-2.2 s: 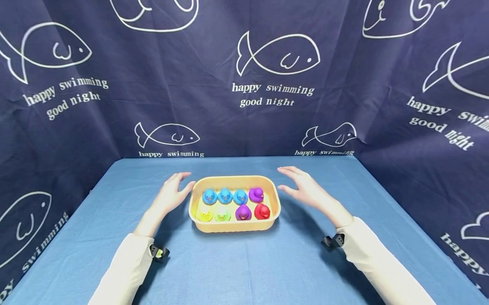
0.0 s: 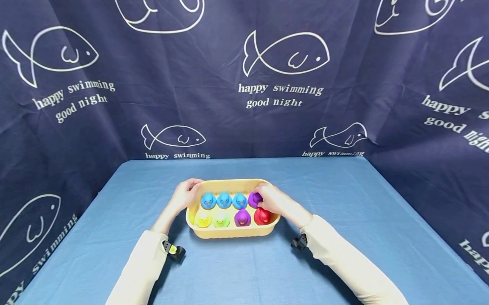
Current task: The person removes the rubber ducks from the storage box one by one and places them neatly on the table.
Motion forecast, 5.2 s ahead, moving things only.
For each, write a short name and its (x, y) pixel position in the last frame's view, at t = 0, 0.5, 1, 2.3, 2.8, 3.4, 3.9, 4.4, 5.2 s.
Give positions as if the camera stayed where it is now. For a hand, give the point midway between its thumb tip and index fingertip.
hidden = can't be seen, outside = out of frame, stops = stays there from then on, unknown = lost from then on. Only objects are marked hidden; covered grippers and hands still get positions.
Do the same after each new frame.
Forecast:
purple rubber duck: (254, 199) (255, 199) (256, 195) (273, 184) (279, 184) (284, 191) (284, 196) stops
right hand: (260, 200) (258, 199) (259, 195) (276, 183) (285, 183) (289, 189) (289, 194) (289, 197) (289, 199)

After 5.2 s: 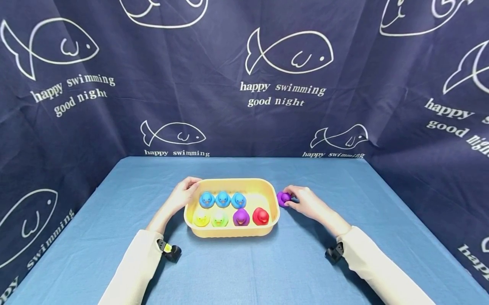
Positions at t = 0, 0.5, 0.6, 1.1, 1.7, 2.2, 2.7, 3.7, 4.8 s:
right hand: (289, 200) (290, 196) (290, 194) (284, 187) (269, 188) (256, 192) (245, 197) stops

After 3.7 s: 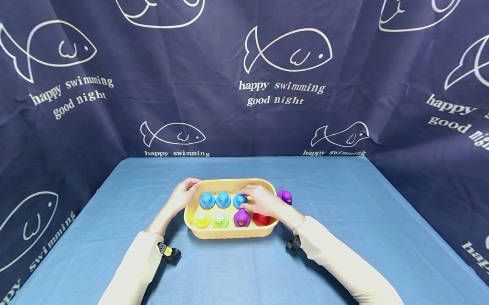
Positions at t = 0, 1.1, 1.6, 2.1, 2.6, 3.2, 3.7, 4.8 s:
blue rubber duck: (240, 201) (242, 200) (244, 195) (249, 196) (258, 195) (270, 189) (277, 188) (293, 191)
right hand: (243, 201) (244, 199) (246, 195) (252, 197) (261, 196) (273, 190) (283, 188) (299, 189)

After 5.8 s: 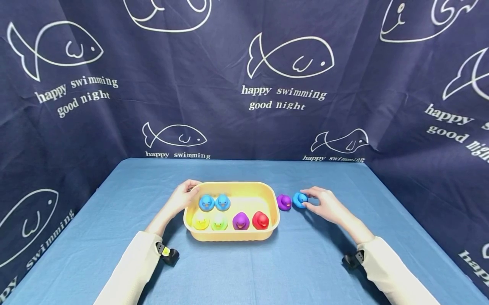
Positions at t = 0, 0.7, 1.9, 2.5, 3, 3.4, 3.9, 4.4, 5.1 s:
right hand: (307, 198) (306, 200) (308, 201) (305, 192) (295, 188) (282, 189) (270, 191) (258, 192) (242, 197)

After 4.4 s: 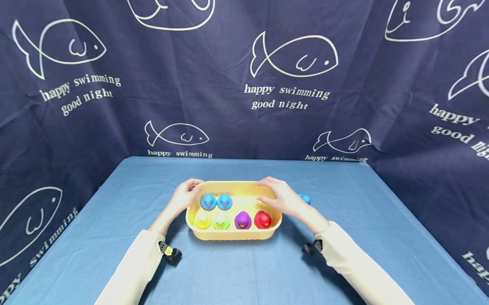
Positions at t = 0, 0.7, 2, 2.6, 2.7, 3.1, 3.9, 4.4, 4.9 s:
right hand: (260, 192) (244, 197) (222, 200) (224, 202) (224, 202) (226, 202) (228, 204) (229, 201) (233, 199)

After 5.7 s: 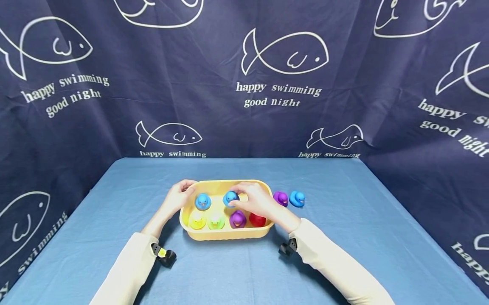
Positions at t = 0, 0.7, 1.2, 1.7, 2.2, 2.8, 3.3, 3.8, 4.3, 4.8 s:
blue rubber duck: (231, 199) (244, 196) (254, 195) (261, 193) (270, 191) (280, 189) (288, 192) (295, 192) (302, 192) (309, 192)
right hand: (233, 199) (245, 196) (256, 196) (264, 193) (274, 191) (286, 189) (293, 191) (301, 190) (308, 189) (316, 190)

